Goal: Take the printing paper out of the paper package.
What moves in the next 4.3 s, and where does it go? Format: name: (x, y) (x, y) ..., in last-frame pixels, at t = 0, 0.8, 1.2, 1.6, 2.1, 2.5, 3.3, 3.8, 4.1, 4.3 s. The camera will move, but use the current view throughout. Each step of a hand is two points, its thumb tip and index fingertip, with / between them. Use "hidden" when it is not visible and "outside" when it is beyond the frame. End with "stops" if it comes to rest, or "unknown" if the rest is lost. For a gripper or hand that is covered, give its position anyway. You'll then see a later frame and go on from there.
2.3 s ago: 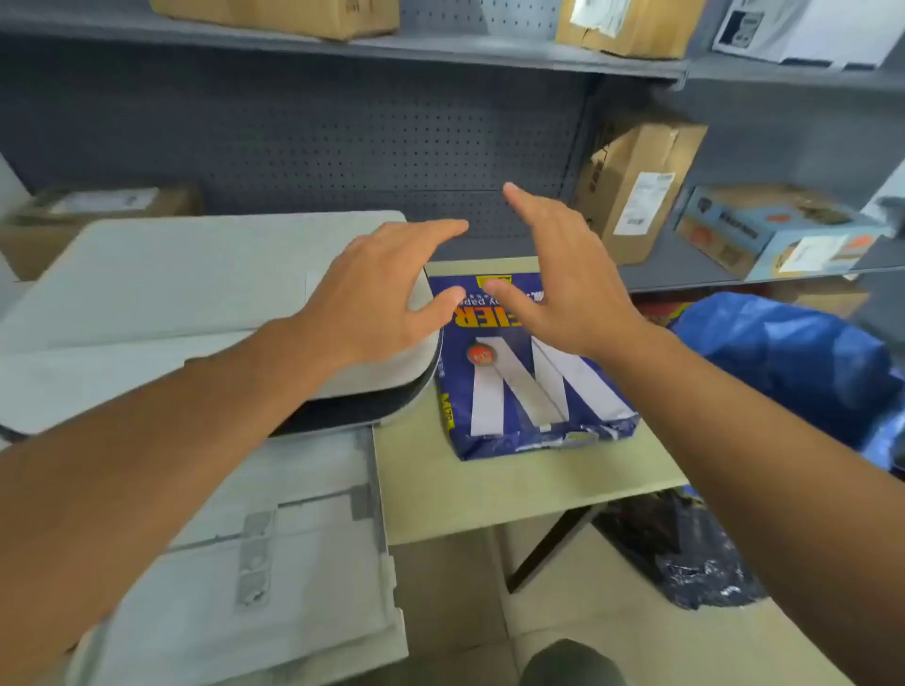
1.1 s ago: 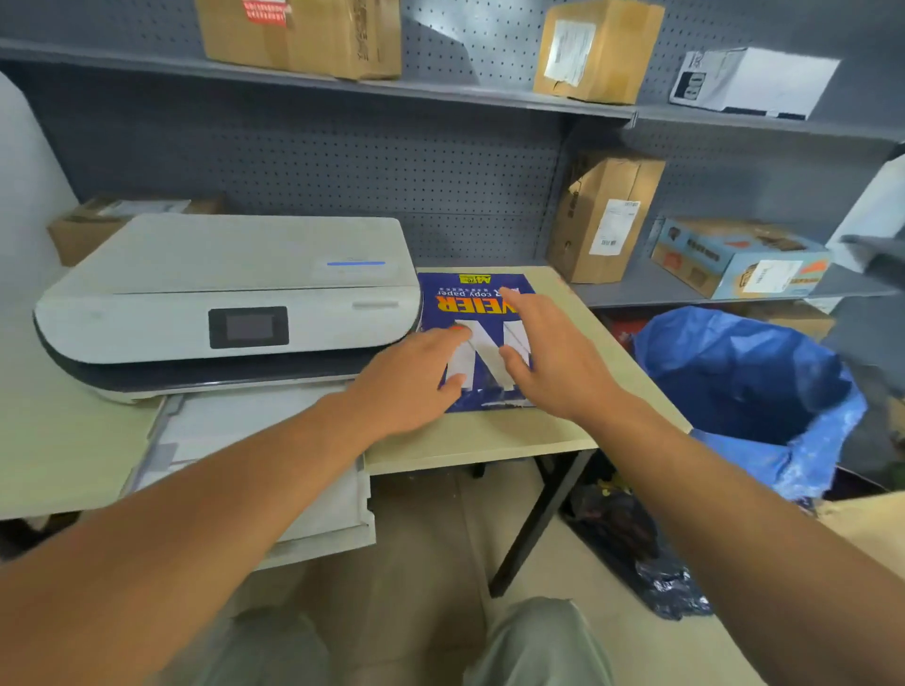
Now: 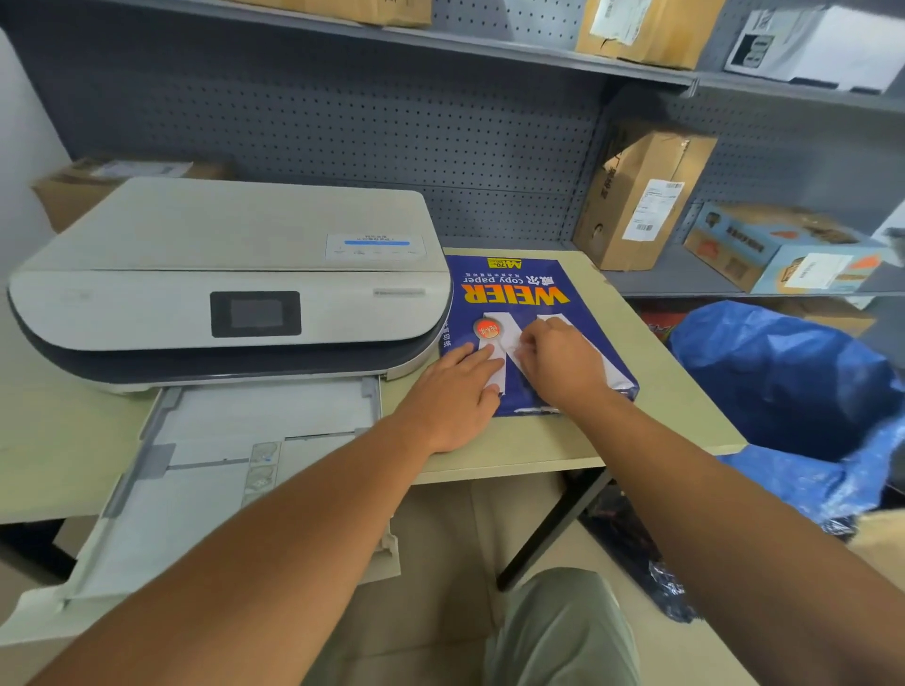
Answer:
blue copy paper package: (520, 320) (519, 324) (525, 332) (529, 334) (528, 338) (528, 331) stops
left hand: (493, 382)/(498, 354) (490, 382)/(499, 355) (493, 387)/(499, 353) (511, 402)/(500, 354) (505, 410)/(505, 345) (505, 395)/(517, 362) (503, 395)/(517, 349) (502, 397)/(503, 351) stops
right hand: (522, 348)/(527, 336) (554, 373)/(548, 357) (599, 406)/(595, 407) (596, 485)/(589, 484) (590, 426)/(575, 419) (571, 398)/(564, 384) (554, 402)/(548, 401) (555, 387)/(547, 385) (558, 394)/(552, 393) (556, 393)/(551, 395)

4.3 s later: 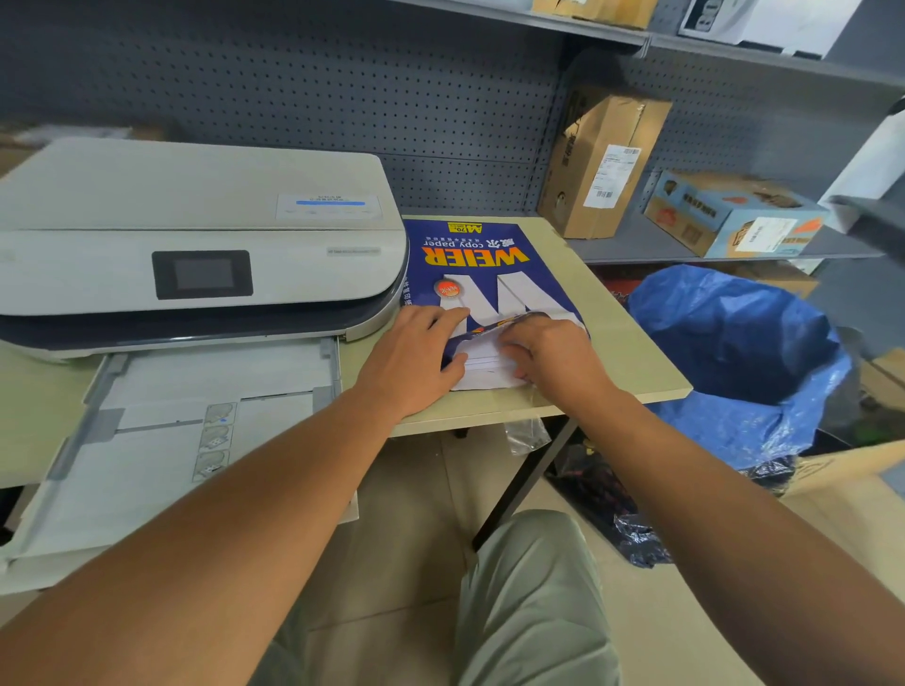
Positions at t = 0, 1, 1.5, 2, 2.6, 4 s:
blue copy paper package: (484, 287) (481, 292) (482, 295) (481, 295) (479, 295) (492, 318)
stack of white printing paper: (485, 355) (485, 356) (485, 357) (485, 356) (485, 354) (481, 380)
left hand: (464, 353)/(460, 308) (466, 353)/(463, 312) (465, 347)/(461, 314) (466, 352)/(461, 312) (466, 351)/(460, 310) (465, 342)/(470, 327)
right hand: (513, 346)/(509, 350) (510, 339)/(503, 347) (515, 346)/(507, 345) (510, 343)/(501, 342) (513, 344)/(505, 346) (521, 394)/(507, 365)

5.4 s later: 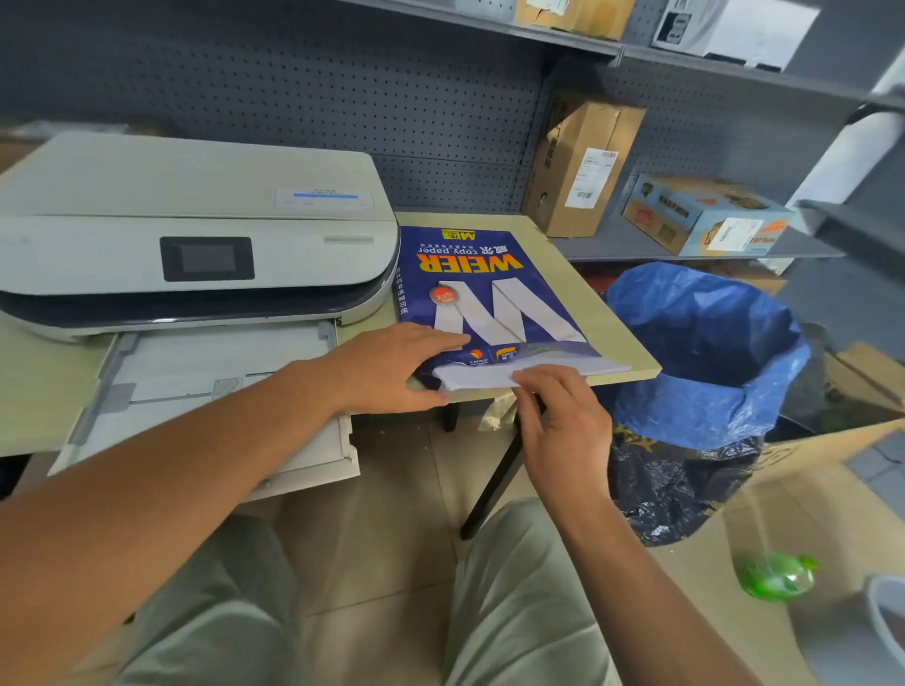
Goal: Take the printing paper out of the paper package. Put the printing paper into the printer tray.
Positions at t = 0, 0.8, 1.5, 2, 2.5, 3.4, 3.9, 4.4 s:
stack of white printing paper: (523, 371) (586, 383) (568, 360) (549, 332) (311, 442) (176, 507) (172, 498) (168, 490)
left hand: (453, 394)/(465, 332) (423, 370)/(448, 345) unknown
right hand: (526, 389)/(521, 376) (620, 419)/(612, 402) unknown

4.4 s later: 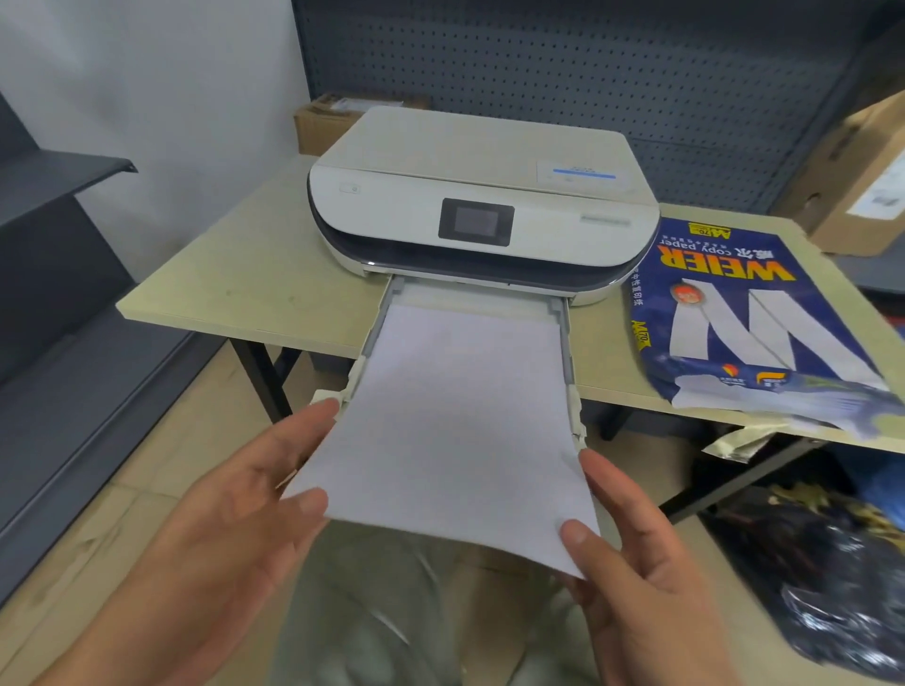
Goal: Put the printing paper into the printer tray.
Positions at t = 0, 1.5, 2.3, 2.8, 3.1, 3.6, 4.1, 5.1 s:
stack of white printing paper: (461, 417) (469, 373) (471, 361) (469, 349) (468, 341) stops
left hand: (322, 493)/(339, 421) (374, 451)/(378, 428) (386, 426)/(388, 398) (391, 406)/(394, 378) (392, 399)/(397, 351) (399, 401)/(402, 344) (393, 395)/(395, 329) (399, 398)/(398, 342)
right hand: (577, 576)/(572, 456) (536, 499)/(550, 451) (545, 447)/(556, 417) (539, 423)/(550, 406) (537, 417)/(550, 390) (533, 416)/(550, 368) (539, 409)/(559, 349) (530, 416)/(547, 361)

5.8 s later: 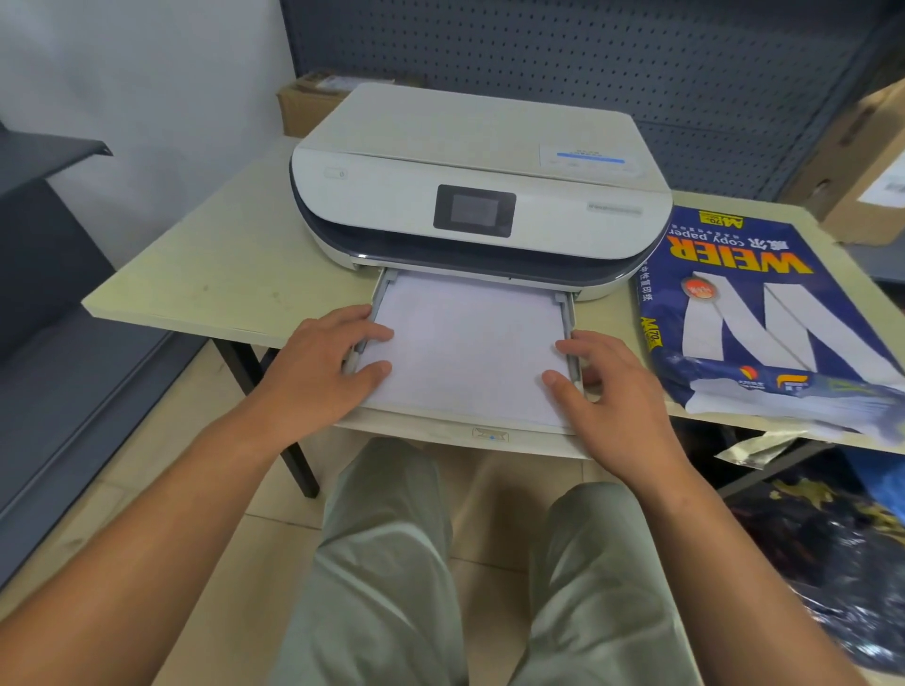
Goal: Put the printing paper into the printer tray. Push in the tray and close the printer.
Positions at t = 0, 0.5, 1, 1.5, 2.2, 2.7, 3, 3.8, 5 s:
light gray printer paper tray: (468, 356) (468, 356) (468, 356) (468, 356) (468, 357) (472, 358) (472, 349) (476, 317) (482, 288)
left hand: (385, 362)/(393, 327) (384, 362)/(393, 322) (356, 349)/(386, 312) (354, 356)/(391, 321) (403, 398)/(401, 341) (416, 444)/(424, 353) (420, 425)/(419, 334) (432, 338)/(397, 240) (447, 292)/(450, 220)
right hand: (551, 373)/(557, 346) (554, 373)/(555, 349) (571, 375)/(555, 350) (567, 377)/(556, 348) (529, 417)/(545, 355) (517, 453)/(537, 356) (516, 440)/(537, 344) (515, 347)/(553, 265) (520, 299)/(549, 221)

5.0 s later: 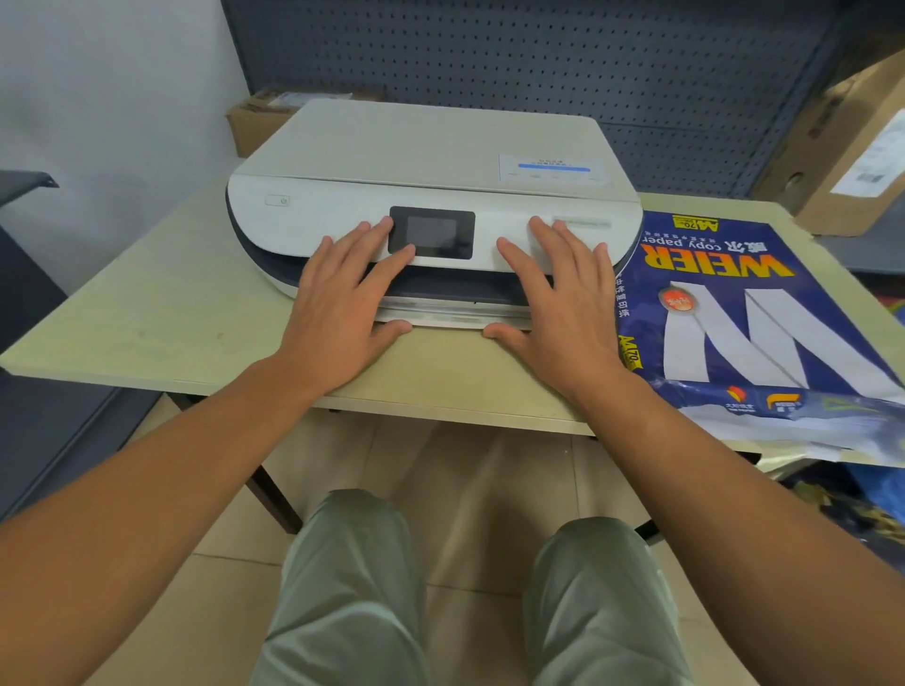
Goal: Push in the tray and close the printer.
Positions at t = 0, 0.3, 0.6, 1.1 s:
left hand: (408, 322)/(405, 245) (409, 316)/(404, 245) (406, 305)/(401, 249) (394, 295)/(400, 249)
right hand: (487, 324)/(511, 240) (487, 320)/(513, 242) (492, 310)/(516, 245) (499, 304)/(517, 252)

